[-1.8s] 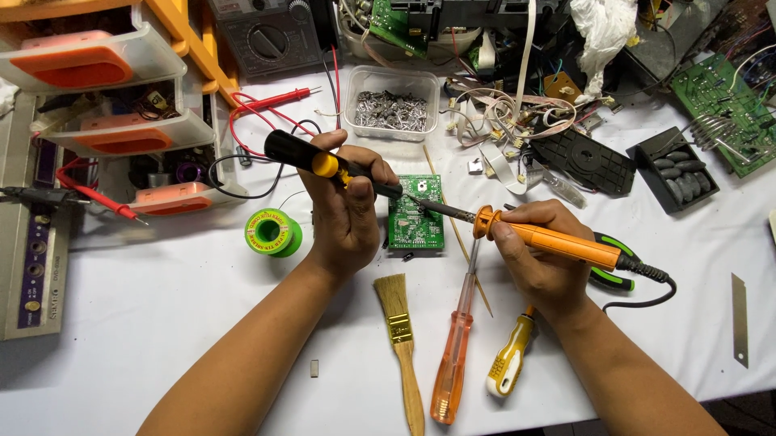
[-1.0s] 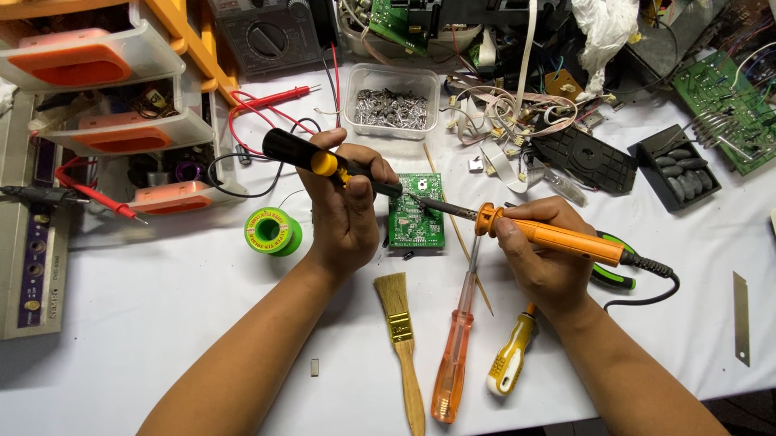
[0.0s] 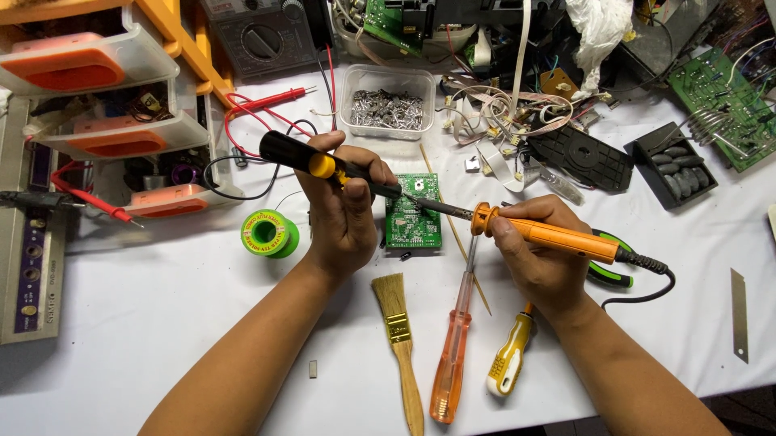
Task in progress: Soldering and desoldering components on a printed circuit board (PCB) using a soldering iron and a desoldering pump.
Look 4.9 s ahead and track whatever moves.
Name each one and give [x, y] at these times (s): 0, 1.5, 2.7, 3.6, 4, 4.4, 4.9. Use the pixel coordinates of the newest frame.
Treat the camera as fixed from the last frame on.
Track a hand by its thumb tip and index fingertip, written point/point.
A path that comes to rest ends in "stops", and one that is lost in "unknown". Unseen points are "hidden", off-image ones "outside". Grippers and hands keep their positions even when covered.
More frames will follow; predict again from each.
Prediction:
orange soldering iron: [530, 233] [540, 230] [547, 233] [532, 235] [528, 237] [526, 243] [524, 244]
black and yellow desoldering pump: [332, 168] [300, 144] [310, 8] [332, 139] [339, 143] [346, 152] [344, 155]
left hand: [352, 185]/[339, 139] [322, 155]/[297, 109] outside/[321, 8] [353, 152]/[348, 119] [360, 160]/[351, 124] [366, 169]/[358, 136] [362, 171]/[356, 138]
right hand: [500, 216]/[503, 210] [510, 218]/[516, 211] [518, 222]/[522, 213] [503, 220]/[506, 215] [499, 224]/[508, 216] [494, 227]/[505, 220] [494, 227]/[501, 221]

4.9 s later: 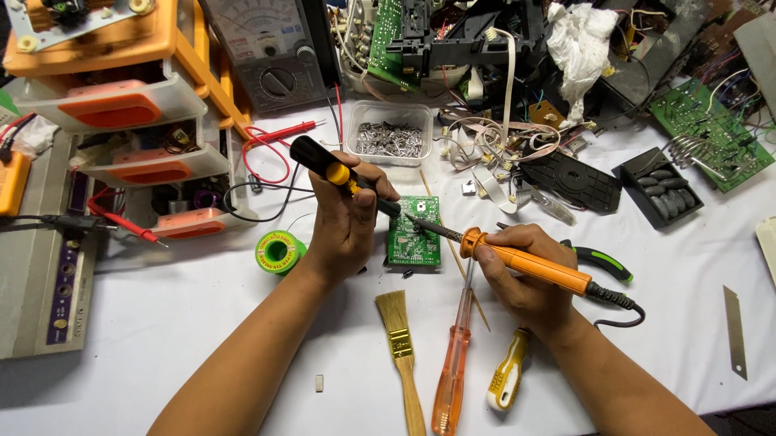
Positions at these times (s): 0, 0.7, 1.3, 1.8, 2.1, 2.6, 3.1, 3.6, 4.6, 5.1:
orange soldering iron: [514, 259] [511, 260] [513, 260] [524, 255] [542, 245] [546, 251] [543, 250] [545, 249] [504, 241] [496, 211]
black and yellow desoldering pump: [348, 179] [348, 181] [351, 181] [339, 172] [317, 119] [348, 72] [322, 60] [269, 90] [274, 176] [242, 170]
left hand: [364, 194]/[359, 164] [362, 195]/[360, 165] [367, 197]/[364, 167] [350, 182]/[349, 152] [316, 113]/[324, 100] [287, 14]/[351, 65] [310, 33]/[331, 43] [234, 67]/[252, 56] [200, 151]/[238, 128] [166, 152]/[203, 130]
right hand: [486, 244]/[493, 238] [482, 243]/[489, 239] [485, 245]/[488, 239] [499, 240]/[506, 236] [522, 230]/[526, 226] [531, 236]/[531, 230] [521, 238]/[524, 232] [525, 233]/[531, 230] [442, 238]/[459, 246] [441, 202]/[454, 209]

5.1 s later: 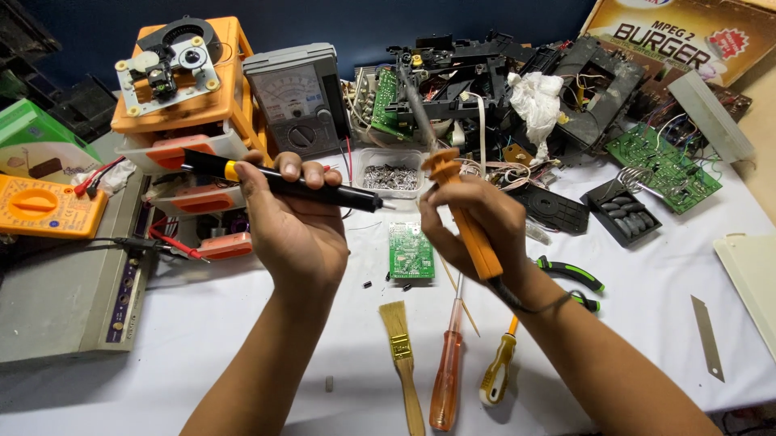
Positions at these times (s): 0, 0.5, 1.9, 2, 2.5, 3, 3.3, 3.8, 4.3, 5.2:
orange soldering iron: [458, 206] [413, 151] [513, 251] [512, 251] [506, 251] [501, 252] stops
black and yellow desoldering pump: [284, 183] [239, 192] [346, 195] stops
left hand: [237, 169]/[261, 156] [198, 180]/[215, 167] [342, 206]/[354, 179] [345, 207]/[357, 181] [343, 208]/[354, 182] [346, 210]/[356, 184] [346, 210]/[359, 186] [350, 209]/[363, 187] stops
right hand: [421, 203]/[427, 203] [404, 154]/[392, 149] [499, 241]/[493, 240] [498, 242]/[493, 241] [492, 243]/[485, 242] [487, 242]/[482, 241] stops

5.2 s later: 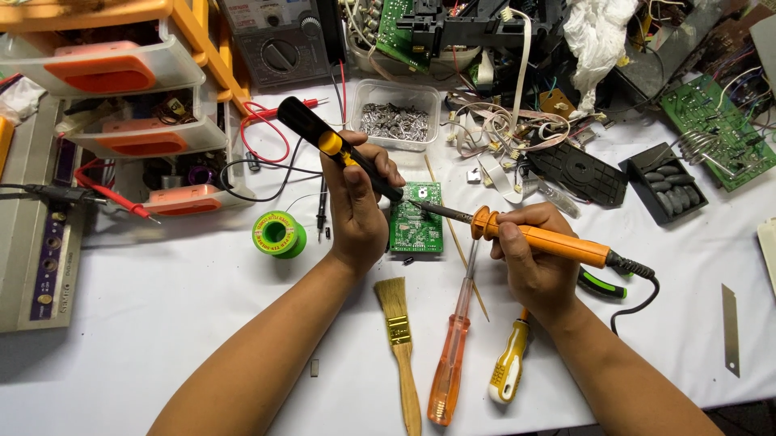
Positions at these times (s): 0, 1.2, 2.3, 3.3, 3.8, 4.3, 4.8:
orange soldering iron: [529, 236] [528, 238] [538, 234] [562, 235] [564, 236] [564, 238] [579, 237]
black and yellow desoldering pump: [343, 153] [357, 155] [354, 149] [394, 21] outside [384, 372] [326, 340]
left hand: [346, 172]/[365, 142] [358, 175]/[366, 133] [343, 166]/[358, 132] outside/[355, 22] outside [339, 353]/[378, 348] [287, 343]/[337, 330]
right hand: [511, 223]/[502, 220] [514, 224]/[503, 220] [523, 219]/[513, 215] [550, 222]/[538, 216] [554, 223]/[541, 216] [550, 228]/[546, 217] [565, 229]/[561, 221]

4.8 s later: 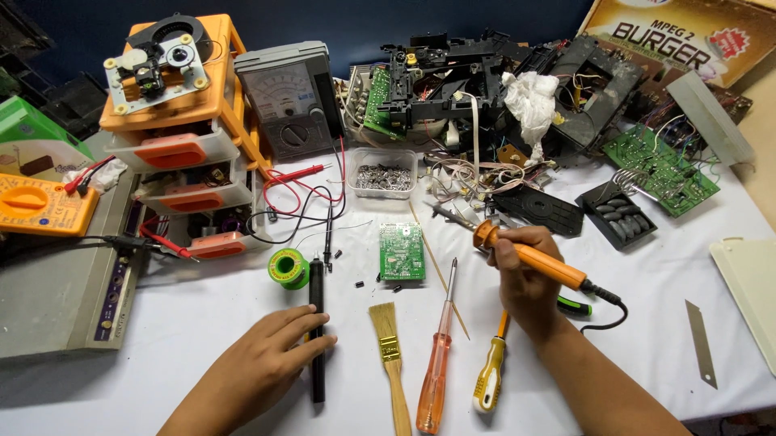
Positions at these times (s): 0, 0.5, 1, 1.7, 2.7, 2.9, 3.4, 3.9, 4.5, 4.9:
orange soldering iron: [518, 249] [552, 202] [514, 211] [451, 237] [485, 246] [487, 245] [481, 264] stops
black and yellow desoldering pump: [316, 331] [285, 349] stops
small green circuit board: [401, 252] [401, 250] [403, 231] [400, 244] [346, 223] [350, 227] [374, 244] stops
left hand: [290, 351]/[331, 338] [398, 263]/[363, 259] [395, 246]/[378, 231] [375, 246]/[389, 231] [317, 226]/[327, 211] [319, 227]/[328, 213] [338, 238]/[351, 225] [339, 240]/[352, 224] [340, 239]/[349, 229] [339, 241]/[344, 238]
right hand: [505, 243]/[504, 238] [538, 194]/[534, 179] [490, 202]/[489, 188] [415, 236]/[426, 216] [475, 258]/[488, 226] [490, 255]/[486, 229] [466, 244]/[475, 257] stops

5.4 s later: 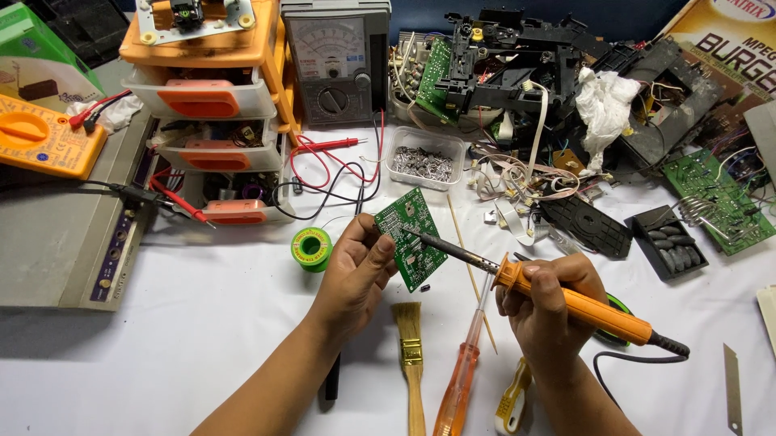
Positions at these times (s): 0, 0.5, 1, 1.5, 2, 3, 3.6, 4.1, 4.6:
orange soldering iron: [552, 293] [561, 293] [554, 262] [511, 251] [523, 244] [540, 278] [568, 289] [551, 286] [549, 286]
small green circuit board: [411, 239] [410, 239] [421, 260] [428, 289] [438, 253] [374, 245] [370, 249] stops
left hand: [388, 239]/[378, 238] [383, 235]/[389, 225] [394, 238]/[393, 246] [409, 241]/[421, 263] [442, 288]/[435, 231] [362, 226]/[382, 217] [361, 222]/[377, 216] [364, 226]/[380, 231] [363, 227]/[381, 230]
right hand: [538, 269]/[541, 285] [551, 269]/[551, 282] [547, 273]/[544, 246] [469, 266]/[496, 230] [483, 245]/[511, 217] [518, 287]/[531, 256] [568, 270]/[554, 277] [541, 264]/[533, 278] [542, 267]/[531, 278]

